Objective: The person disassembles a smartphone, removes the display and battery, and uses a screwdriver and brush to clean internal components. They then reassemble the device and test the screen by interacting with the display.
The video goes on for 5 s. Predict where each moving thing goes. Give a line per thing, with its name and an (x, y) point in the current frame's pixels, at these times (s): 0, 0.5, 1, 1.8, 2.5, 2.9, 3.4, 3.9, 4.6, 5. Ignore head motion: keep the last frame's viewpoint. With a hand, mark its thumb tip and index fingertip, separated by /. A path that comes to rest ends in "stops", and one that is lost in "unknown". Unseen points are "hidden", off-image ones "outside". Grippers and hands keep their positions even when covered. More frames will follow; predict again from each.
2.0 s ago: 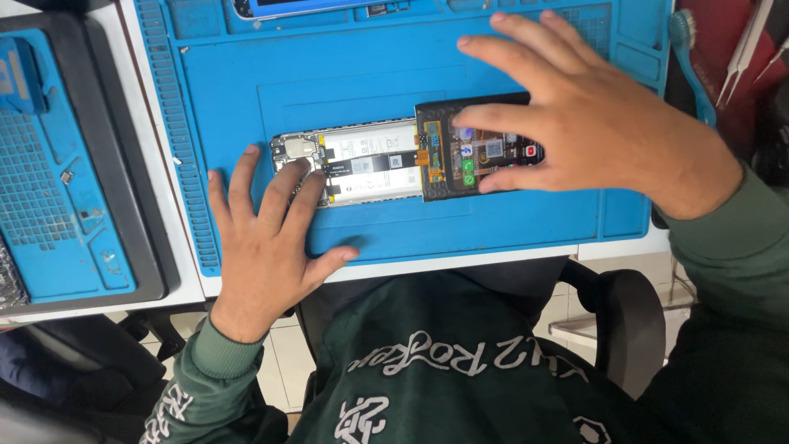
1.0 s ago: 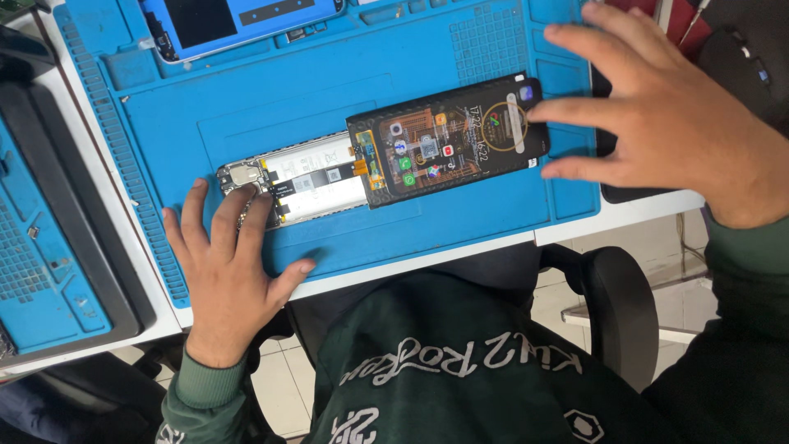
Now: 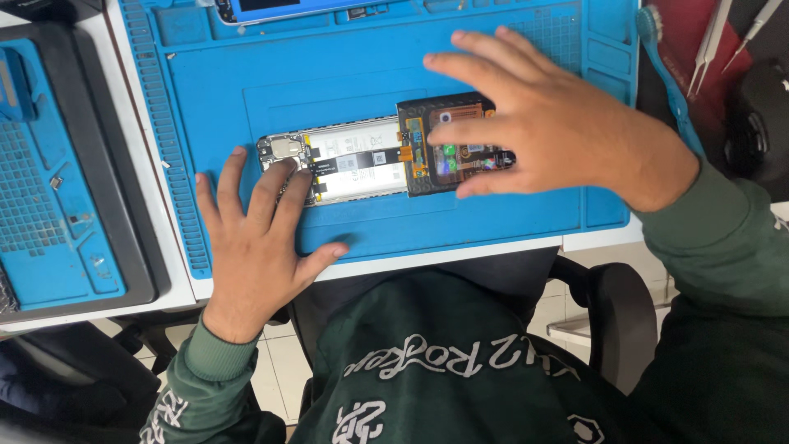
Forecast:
right hand: (465, 201)/(442, 144) (533, 164)/(519, 107) (591, 180)/(590, 123) (564, 182)/(561, 115) (499, 196)/(482, 119) (573, 184)/(573, 115) (465, 208)/(440, 134) (586, 185)/(589, 120) (482, 222)/(461, 153) (574, 202)/(576, 140)

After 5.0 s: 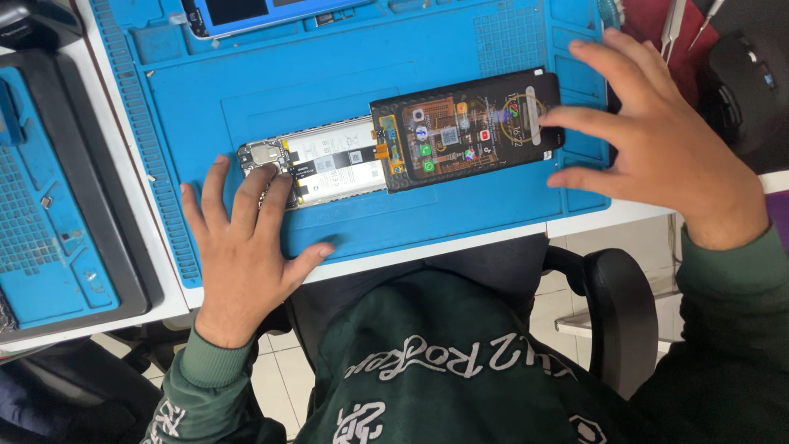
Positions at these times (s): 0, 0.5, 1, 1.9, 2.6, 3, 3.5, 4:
right hand: (550, 187)/(547, 126) (446, 221)/(424, 158) (548, 203)/(546, 141) (488, 222)/(474, 164) (482, 226)/(467, 161) (460, 238)/(438, 180) (495, 225)/(483, 168) (536, 182)/(535, 119)

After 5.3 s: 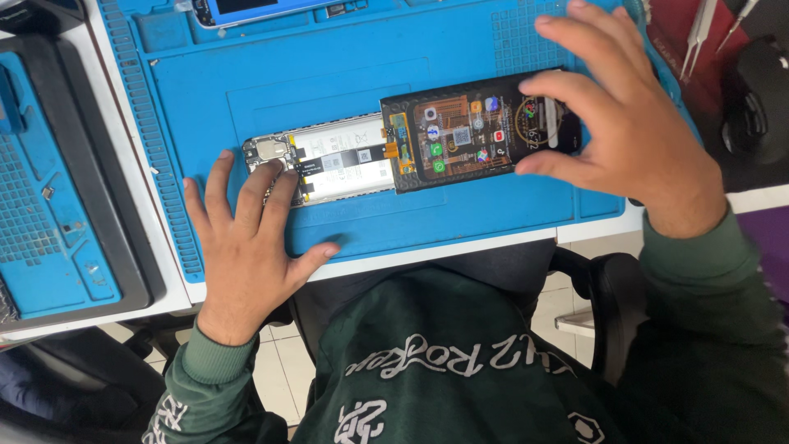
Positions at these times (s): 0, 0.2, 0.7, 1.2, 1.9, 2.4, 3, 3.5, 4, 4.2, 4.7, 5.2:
left hand: (341, 244)/(287, 179) (342, 243)/(287, 179) (342, 243)/(287, 177) (340, 241)/(286, 176) (337, 238)/(284, 176) (338, 239)/(282, 176) (340, 240)/(284, 178) (338, 242)/(285, 179) (337, 242)/(284, 179) (336, 242)/(283, 180) (322, 236)/(299, 186) outside
right hand: (523, 171)/(534, 100) (559, 146)/(580, 131) (520, 182)/(556, 90) (548, 190)/(583, 135) (546, 176)/(591, 116) (523, 191)/(539, 132) (528, 190)/(543, 135) (521, 183)/(537, 100) (522, 203)/(535, 140) (522, 208)/(537, 151) (586, 136)/(596, 131) (573, 155)/(571, 129)

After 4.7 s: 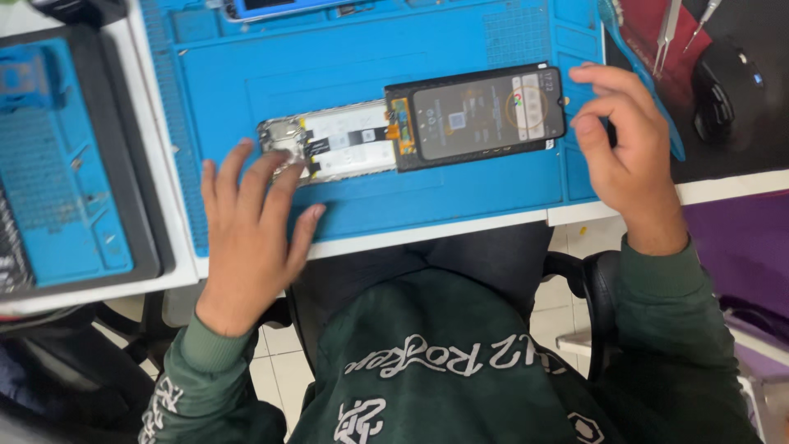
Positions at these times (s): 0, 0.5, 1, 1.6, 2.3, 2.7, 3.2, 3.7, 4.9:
left hand: (324, 210)/(304, 160) outside (272, 205)/(279, 180) (296, 184)/(273, 139) (287, 178)/(269, 133) (288, 181)/(271, 137) (289, 185)/(276, 143) (293, 190)/(277, 145) (295, 193)/(276, 149)
right hand: (570, 117)/(579, 114) (559, 137)/(556, 113) (513, 150)/(517, 83) (521, 157)/(546, 89) (529, 151)/(565, 93) (505, 184)/(514, 125) (507, 157)/(529, 118) (432, 189)/(420, 112) (439, 190)/(441, 127)

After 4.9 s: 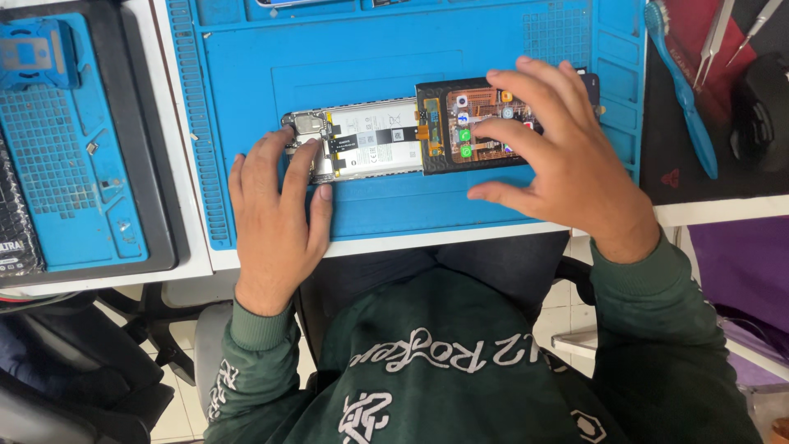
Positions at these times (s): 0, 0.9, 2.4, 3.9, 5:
right hand: (469, 198)/(478, 136) (471, 203)/(464, 147) (482, 192)/(492, 104) (571, 183)/(612, 119) (540, 181)/(555, 128)

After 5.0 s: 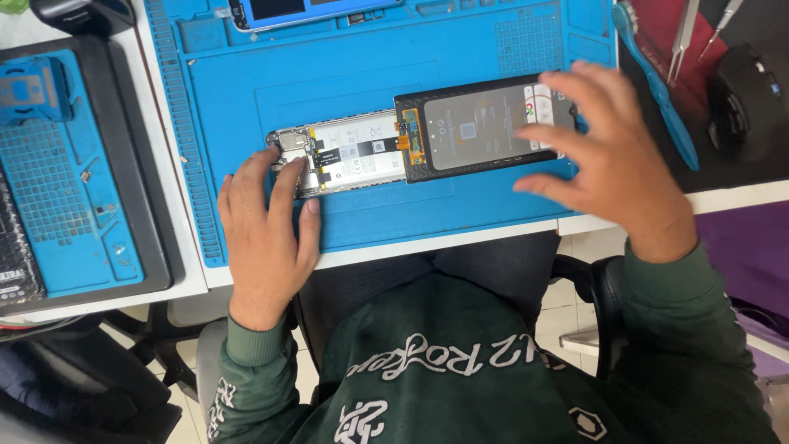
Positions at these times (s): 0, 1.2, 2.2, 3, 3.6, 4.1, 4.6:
opened smartphone body with white battery: (339, 154) (327, 161) (328, 158) (329, 160) (326, 162) stops
left hand: (310, 204)/(297, 163) (299, 206)/(293, 186) (301, 208)/(294, 183) (301, 208)/(295, 185) (298, 211)/(292, 188) (290, 208)/(278, 183) (276, 209)/(265, 184)
right hand: (519, 187)/(530, 134) (316, 149)/(308, 138) (313, 144)/(310, 143) (315, 135)/(312, 142) (314, 137)/(321, 137) (325, 140)/(312, 154) (314, 148)/(318, 148)

